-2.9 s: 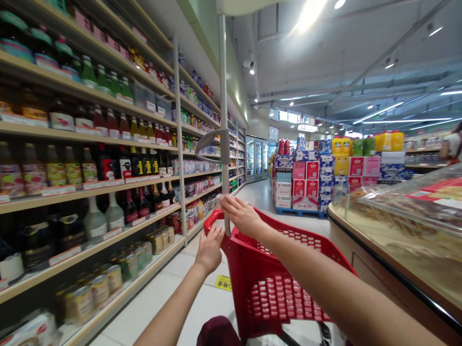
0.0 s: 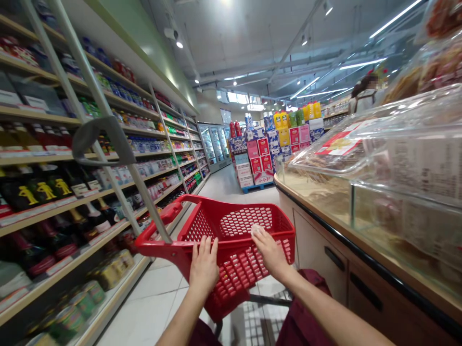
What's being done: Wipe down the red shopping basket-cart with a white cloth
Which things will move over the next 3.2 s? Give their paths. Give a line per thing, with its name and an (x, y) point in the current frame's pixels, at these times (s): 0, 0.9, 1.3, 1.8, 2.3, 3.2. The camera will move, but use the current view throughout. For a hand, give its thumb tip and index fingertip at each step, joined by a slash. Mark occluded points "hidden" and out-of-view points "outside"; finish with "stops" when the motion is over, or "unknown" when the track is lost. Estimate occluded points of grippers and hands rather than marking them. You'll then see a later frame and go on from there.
white cloth: (256, 230) (254, 230) (254, 229) (260, 229) (277, 226) (283, 229)
right hand: (270, 241)/(258, 230) (267, 243)/(254, 231) (269, 242)/(256, 230) (269, 243)/(256, 231) (278, 239)/(267, 226) (284, 240)/(274, 225)

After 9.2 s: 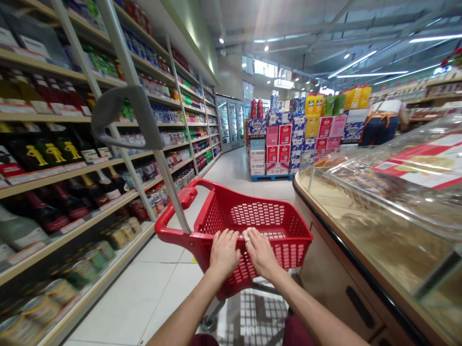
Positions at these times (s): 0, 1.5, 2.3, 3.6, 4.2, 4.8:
white cloth: (246, 235) (221, 236) (223, 238) (238, 242) (223, 237) (240, 238)
left hand: (239, 249)/(240, 233) (214, 240)/(222, 230) (216, 243)/(224, 232) (231, 245)/(237, 234) (219, 244)/(228, 235) (233, 247)/(235, 229)
right hand: (250, 244)/(245, 231) (263, 249)/(257, 236) (263, 249)/(257, 236) (267, 249)/(261, 236) (270, 250)/(264, 238) (244, 248)/(242, 229)

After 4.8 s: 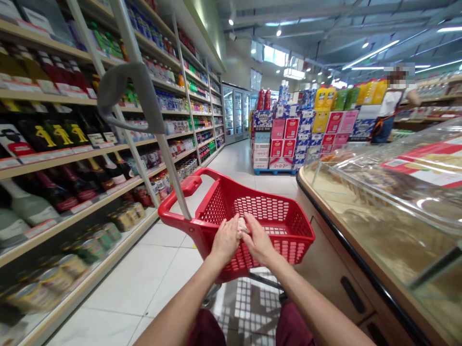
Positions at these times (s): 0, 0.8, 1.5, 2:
white cloth: (242, 226) (268, 232) (275, 230) (283, 227)
left hand: (235, 233)/(237, 217) (224, 227)/(225, 224) stops
right hand: (245, 234)/(244, 217) (271, 237)/(268, 228) (282, 239)/(270, 230) (282, 240)/(276, 227)

